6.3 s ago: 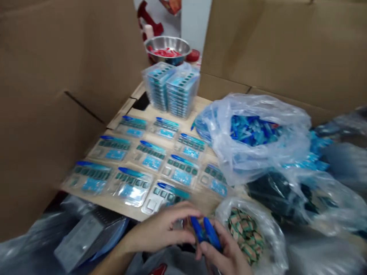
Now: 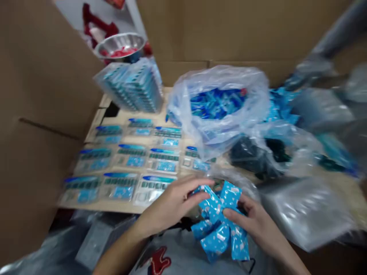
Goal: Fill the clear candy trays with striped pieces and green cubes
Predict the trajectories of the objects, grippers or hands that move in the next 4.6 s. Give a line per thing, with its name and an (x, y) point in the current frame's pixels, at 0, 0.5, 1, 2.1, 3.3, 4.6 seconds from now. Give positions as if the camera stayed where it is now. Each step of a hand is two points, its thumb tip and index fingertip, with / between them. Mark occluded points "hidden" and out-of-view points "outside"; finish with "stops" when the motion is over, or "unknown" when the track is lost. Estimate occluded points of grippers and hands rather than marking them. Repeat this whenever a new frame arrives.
bunch of blue patterned sachets: (222, 223) (222, 207) (198, 208) (213, 197) (247, 205) (195, 195)
blue patterned sachet: hidden hidden hidden (184, 192) (189, 167) (204, 163)
left hand: (207, 194)/(215, 181) (137, 195)/(141, 191) (175, 191)/(179, 185) (181, 193)/(180, 193) (180, 167)/(180, 170) (105, 185)/(106, 181)
right hand: (222, 209)/(217, 202) (221, 200)/(228, 201) (197, 196)/(199, 195) (215, 185)/(217, 188) (244, 196)/(247, 203) (186, 190)/(191, 185)

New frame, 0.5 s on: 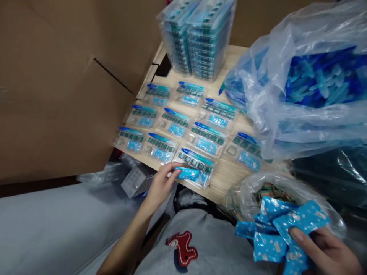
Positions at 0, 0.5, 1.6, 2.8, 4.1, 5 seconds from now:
bunch of blue patterned sachets: (282, 231) (261, 224) (281, 218) (331, 254) (250, 201) (223, 209)
blue patterned sachet: hidden hidden (237, 192) (243, 162) (259, 163) (259, 163)
left hand: (178, 168)/(181, 165) (233, 189)/(235, 183) (238, 194)/(234, 192) (233, 159)/(231, 161) (152, 146)/(152, 143) (203, 164)/(201, 168)
right hand: (287, 225)/(293, 229) (269, 212)/(258, 205) (295, 209)/(285, 207) (336, 242)/(326, 247) (240, 191)/(242, 184) (220, 185)/(216, 183)

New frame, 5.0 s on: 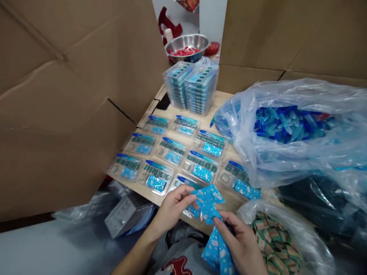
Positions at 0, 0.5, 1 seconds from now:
bunch of blue patterned sachets: (218, 243) (229, 238) (230, 239)
blue patterned sachet: (206, 200) (201, 172) (197, 152)
left hand: (198, 195)/(195, 198) (164, 149)/(167, 149) (197, 147)/(197, 147)
right hand: (214, 216)/(210, 214) (228, 219)/(222, 215) (228, 217)/(224, 204)

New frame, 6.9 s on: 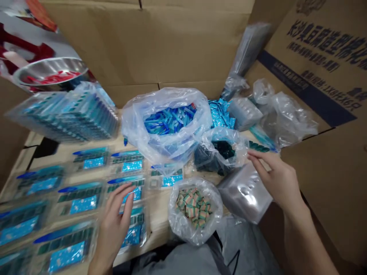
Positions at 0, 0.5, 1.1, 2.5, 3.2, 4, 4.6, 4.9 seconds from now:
left hand: (131, 196)/(135, 190) (122, 210)/(128, 203) (198, 194)/(196, 188) (188, 205)/(194, 198) (192, 207)/(194, 202) (186, 204)/(191, 198) (187, 204)/(190, 202) (186, 206)/(190, 202)
right hand: (250, 157)/(244, 155) (228, 158)/(224, 147) (208, 211)/(200, 201) (195, 207)/(193, 197) (196, 204)/(198, 198) (193, 207)/(192, 199) (196, 203)/(194, 196) (196, 207)/(193, 197)

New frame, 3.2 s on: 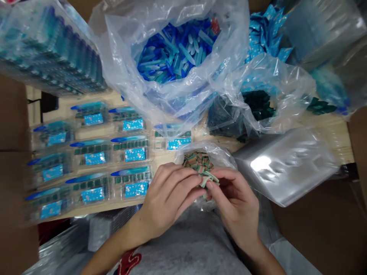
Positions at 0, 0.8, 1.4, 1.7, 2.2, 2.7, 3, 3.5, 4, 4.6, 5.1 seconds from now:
stack of striped candy pieces: (208, 180) (202, 181) (201, 186) (201, 184) (193, 180) (194, 177) (197, 179) (194, 178) (194, 172) (156, 145) (158, 144)
left hand: (200, 186)/(204, 181) (192, 181)/(199, 175) (193, 182)/(198, 180) (191, 183)/(198, 181) (180, 176)/(185, 173) (187, 181)/(190, 181) (193, 187)/(194, 180) (188, 181)/(194, 174) (185, 177)/(193, 160) (151, 148)/(154, 148) (154, 143)/(157, 144)
right hand: (206, 181)/(209, 176) (202, 186)/(201, 178) (207, 182)/(203, 175) (206, 185)/(202, 176) (204, 187)/(203, 169) (204, 192)/(216, 172) (203, 187)/(211, 170) (199, 183)/(193, 171) (196, 179)/(192, 166) (198, 176)/(193, 163) (200, 176)/(198, 162)

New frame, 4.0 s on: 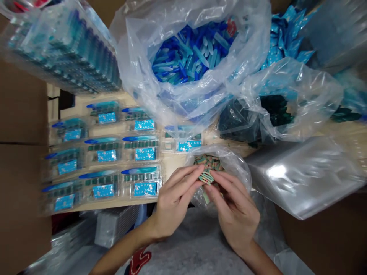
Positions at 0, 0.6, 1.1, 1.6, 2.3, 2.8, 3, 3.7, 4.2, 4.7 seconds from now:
stack of striped candy pieces: (206, 177) (165, 146) (167, 145) stops
handful of striped candy pieces: hidden (210, 182) (211, 184) (211, 179) (221, 190) (264, 187) (267, 187) (262, 191) (219, 189) (221, 197)
left hand: (197, 182)/(208, 166) (162, 149)/(164, 149) (164, 144)/(166, 145) (195, 176)/(201, 175) (214, 189)/(222, 188) (212, 169)/(213, 160) (219, 170)/(215, 166) (214, 169)/(215, 169) (207, 192)/(214, 185) (210, 199)/(217, 195)
right hand: (208, 184)/(207, 171) (210, 181)/(207, 168) (212, 181)/(211, 167) (217, 184)/(222, 166) (222, 189)/(222, 182) (257, 190)/(269, 184) (263, 189)/(273, 185) (258, 194)/(270, 190) (225, 201)/(226, 191) (224, 202)/(221, 186)

